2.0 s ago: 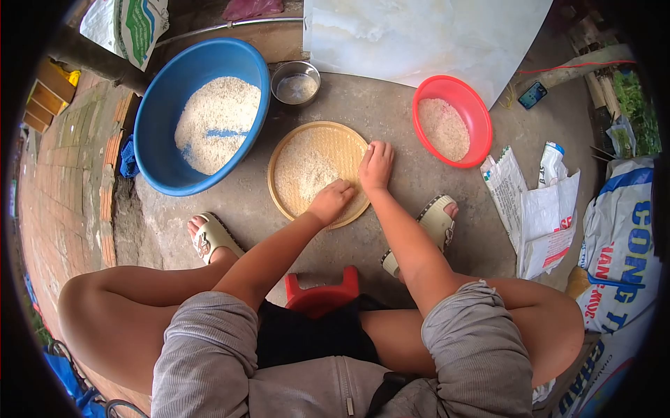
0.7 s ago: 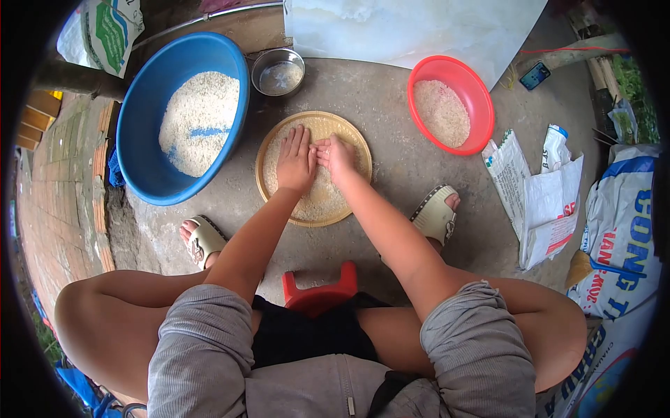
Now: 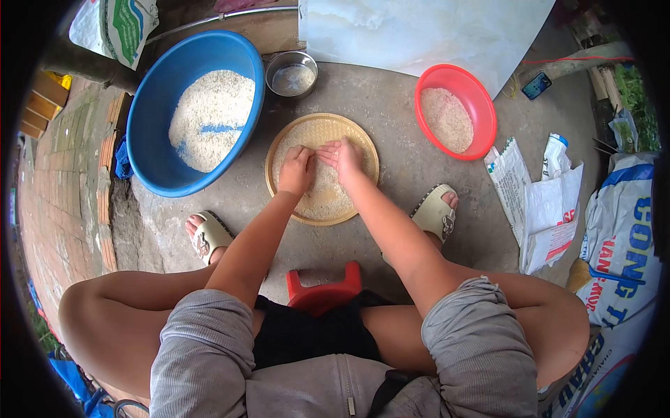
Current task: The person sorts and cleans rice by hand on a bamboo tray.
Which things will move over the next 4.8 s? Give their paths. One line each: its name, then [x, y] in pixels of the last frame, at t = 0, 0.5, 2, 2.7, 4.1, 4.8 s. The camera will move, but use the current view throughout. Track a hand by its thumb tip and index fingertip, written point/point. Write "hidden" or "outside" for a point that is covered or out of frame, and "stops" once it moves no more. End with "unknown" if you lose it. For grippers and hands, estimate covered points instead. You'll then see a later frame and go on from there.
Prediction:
left hand: [312, 157]/[312, 151] [343, 150]/[346, 143] [322, 161]/[325, 148] [316, 164]/[320, 144] outside [318, 153]/[314, 132]
right hand: [346, 136]/[326, 143] [348, 136]/[337, 141] [336, 127]/[333, 136] [313, 67]/[302, 72] [378, 126]/[374, 126] [346, 154]/[348, 144]

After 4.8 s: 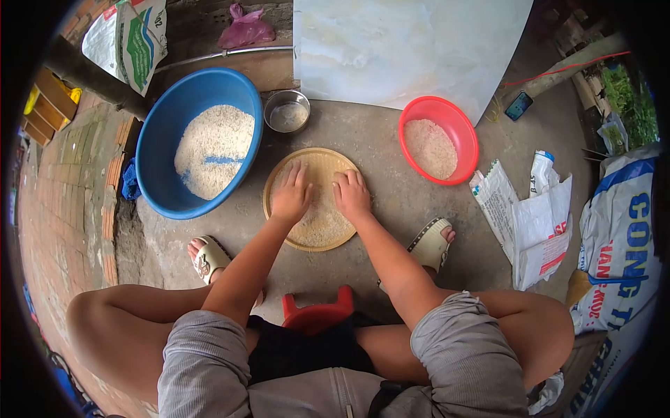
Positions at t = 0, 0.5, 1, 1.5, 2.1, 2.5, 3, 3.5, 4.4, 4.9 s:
round woven bamboo tray: [313, 199] [313, 199] [313, 199] [328, 206] [379, 134] [328, 159] [318, 134] [301, 126] [331, 130] [329, 130]
left hand: [310, 184]/[306, 165] [309, 195]/[306, 174] [287, 191]/[282, 170] [279, 179]/[274, 178] [320, 75]/[309, 96] [235, 114]/[238, 133] [242, 93]/[247, 107] [237, 84]/[242, 98] [260, 110]/[259, 125] [254, 115]/[254, 130]
right hand: [336, 184]/[338, 176] [353, 178]/[357, 161] [355, 181]/[357, 162] [374, 191]/[375, 177] [465, 128]/[463, 125] [415, 112]/[410, 116] [398, 98]/[398, 98] [372, 99]/[375, 101] [388, 88]/[389, 98] [379, 89]/[383, 98]

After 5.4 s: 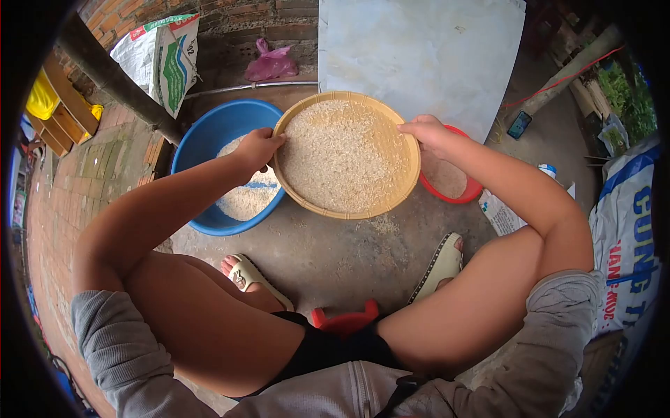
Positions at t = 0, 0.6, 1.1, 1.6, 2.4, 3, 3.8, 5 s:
round woven bamboo tray: [347, 155] [367, 157] [362, 159] [345, 154] [341, 156] [339, 158] [360, 167] [352, 213]
left hand: [285, 137]/[283, 147] [310, 135]/[307, 141] [301, 141]/[299, 149] [284, 133]/[286, 140] [281, 134]/[282, 142] [282, 133]/[283, 139] [304, 142]/[302, 149] [311, 209]/[306, 211]
right hand: [398, 126]/[403, 130] [414, 129]/[415, 136] [411, 133]/[411, 140] [401, 128]/[405, 134] [398, 131]/[403, 137] [398, 136]/[406, 141] [419, 145]/[422, 153] [391, 194]/[392, 191]

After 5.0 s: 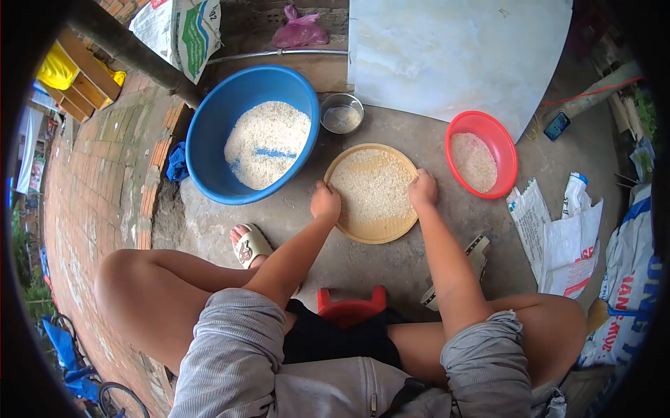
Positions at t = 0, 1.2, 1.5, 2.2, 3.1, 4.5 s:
round woven bamboo tray: [373, 193] [352, 192] stops
left hand: [330, 184]/[324, 186] [384, 208]/[385, 183] [378, 219]/[380, 212] [377, 145]/[378, 157] [405, 132]/[393, 155] [317, 172]/[310, 174]
right hand: [417, 179]/[419, 175] [399, 179]/[400, 172] [398, 182]/[399, 176] [385, 162]/[370, 168] [377, 171]/[369, 182] [386, 154]/[392, 152]

